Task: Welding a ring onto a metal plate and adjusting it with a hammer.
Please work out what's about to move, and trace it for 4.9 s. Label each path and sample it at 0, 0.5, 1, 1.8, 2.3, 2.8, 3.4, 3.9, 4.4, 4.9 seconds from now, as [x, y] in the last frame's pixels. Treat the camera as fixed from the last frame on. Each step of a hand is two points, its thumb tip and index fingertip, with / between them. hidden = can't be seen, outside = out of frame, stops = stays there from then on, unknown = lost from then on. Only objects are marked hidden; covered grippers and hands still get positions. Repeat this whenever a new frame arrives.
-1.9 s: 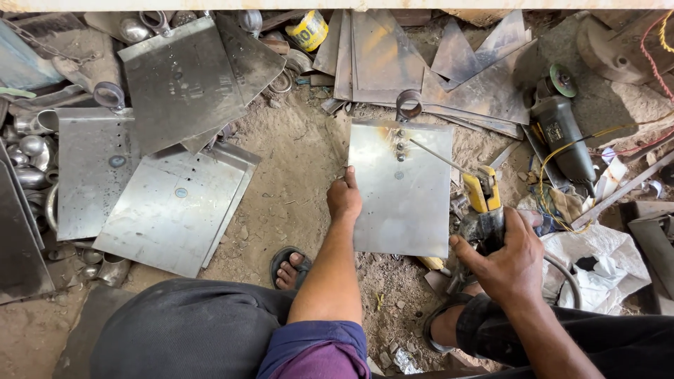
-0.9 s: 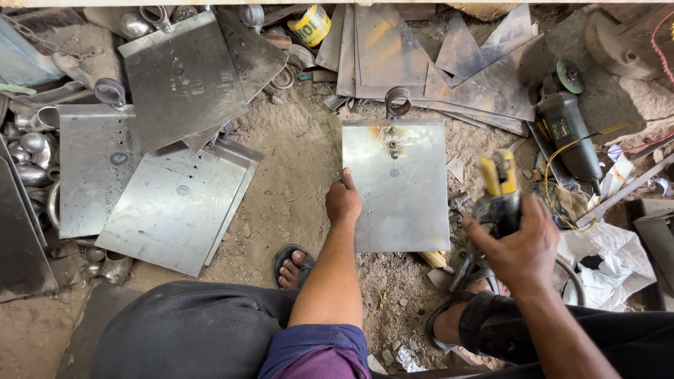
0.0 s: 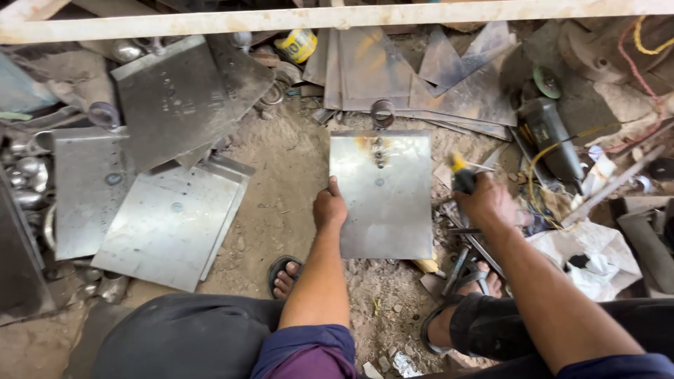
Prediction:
steel plate with welded ring: [381, 195] [377, 193] [353, 189] [250, 194] [267, 204] [272, 212] [289, 212] [297, 212] [287, 202] [341, 187]
yellow and black electrode holder: [464, 177] [457, 181] [452, 209] [438, 208] stops
yellow-handled ground clamp: [425, 265] [425, 265] [425, 265] [407, 232] [422, 245] stops
left hand: [334, 177]/[339, 195] [329, 174]/[334, 193] [298, 159]/[305, 184] [185, 149]/[183, 177] [204, 157]/[201, 195] [202, 163]/[201, 208] [223, 156]/[216, 205] [235, 155]/[226, 204] [230, 144]/[226, 187] [272, 130]/[278, 160]
right hand: [452, 195]/[479, 184] [461, 199]/[470, 187] [447, 218]/[450, 199] [390, 265]/[393, 253] [359, 193]/[355, 187] [354, 187]/[350, 166] [339, 180]/[336, 159] [335, 173]/[326, 151] [348, 181]/[336, 161] [400, 158]/[383, 148]

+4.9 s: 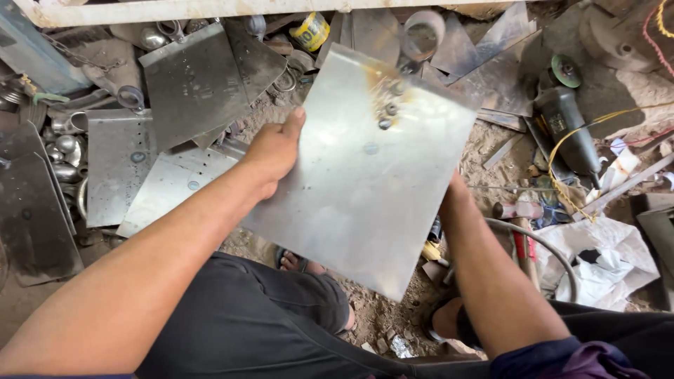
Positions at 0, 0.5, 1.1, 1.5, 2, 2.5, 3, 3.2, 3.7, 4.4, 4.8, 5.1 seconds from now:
steel plate with welded ring: [363, 171] [395, 182] [400, 189] [406, 196] [407, 200] [409, 203] stops
left hand: [298, 110]/[303, 141] [320, 130]/[325, 157] [323, 137]/[329, 162] [327, 140]/[329, 163] [326, 148]/[324, 171] [329, 151]/[326, 174] [332, 156]/[327, 181] [333, 156]/[329, 178] [332, 160]/[327, 186] [332, 150]/[336, 176] stops

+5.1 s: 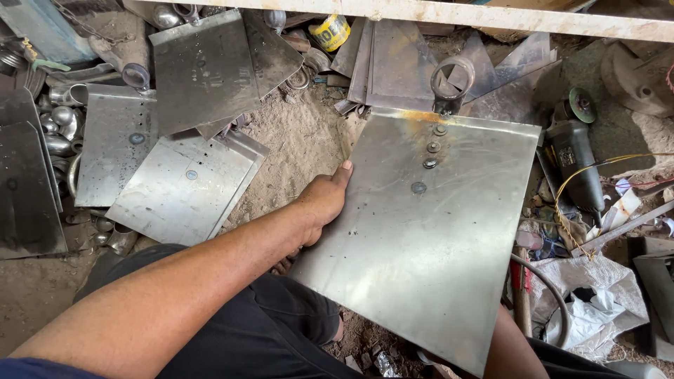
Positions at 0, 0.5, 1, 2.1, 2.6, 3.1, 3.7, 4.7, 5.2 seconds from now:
steel plate with welded ring: [419, 226] [415, 220] [398, 188] [396, 205] [395, 208] [395, 206] [399, 208] [395, 207] [389, 204]
yellow and black electrode holder: hidden hidden hidden [453, 250] [453, 250] [453, 250] [453, 250] [499, 252] [494, 263]
left hand: [346, 165]/[341, 186] [345, 158]/[341, 182] [347, 141]/[344, 161] [353, 161]/[348, 178] [353, 163]/[346, 180] [353, 165]/[346, 181] [356, 164]/[350, 182] [355, 163]/[348, 181] [353, 162]/[345, 179]
right hand: [454, 236]/[426, 209] [486, 164]/[451, 145] [503, 161]/[460, 141] [513, 170]/[446, 159] [508, 172]/[445, 167] [499, 160]/[448, 165] [488, 207]/[483, 213] [479, 261]/[498, 251] [478, 282]/[507, 260]

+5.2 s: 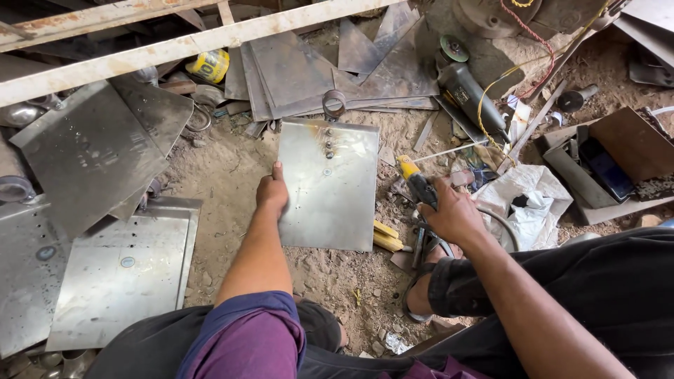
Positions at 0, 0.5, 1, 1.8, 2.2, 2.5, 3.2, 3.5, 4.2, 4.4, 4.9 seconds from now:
yellow and black electrode holder: [418, 184] [428, 173] [450, 133] [385, 158] [386, 158] [387, 157] [386, 160] [384, 160] stops
right hand: [421, 209]/[435, 180] [424, 190]/[424, 174] [459, 161]/[447, 152] [391, 191]/[412, 155] [393, 191]/[416, 151] [393, 193]/[416, 154] [392, 194]/[417, 155] [392, 194]/[414, 154] [388, 194]/[410, 150] stops

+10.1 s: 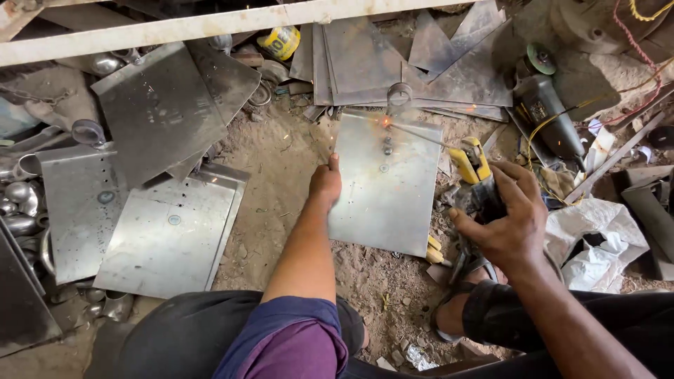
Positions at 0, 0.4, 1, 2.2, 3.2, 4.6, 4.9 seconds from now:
right hand: [455, 212]/[487, 167] [453, 214]/[485, 169] [457, 216]/[479, 182] [455, 212]/[487, 167] [451, 212]/[482, 170] [450, 214]/[481, 170] [461, 209]/[489, 178]

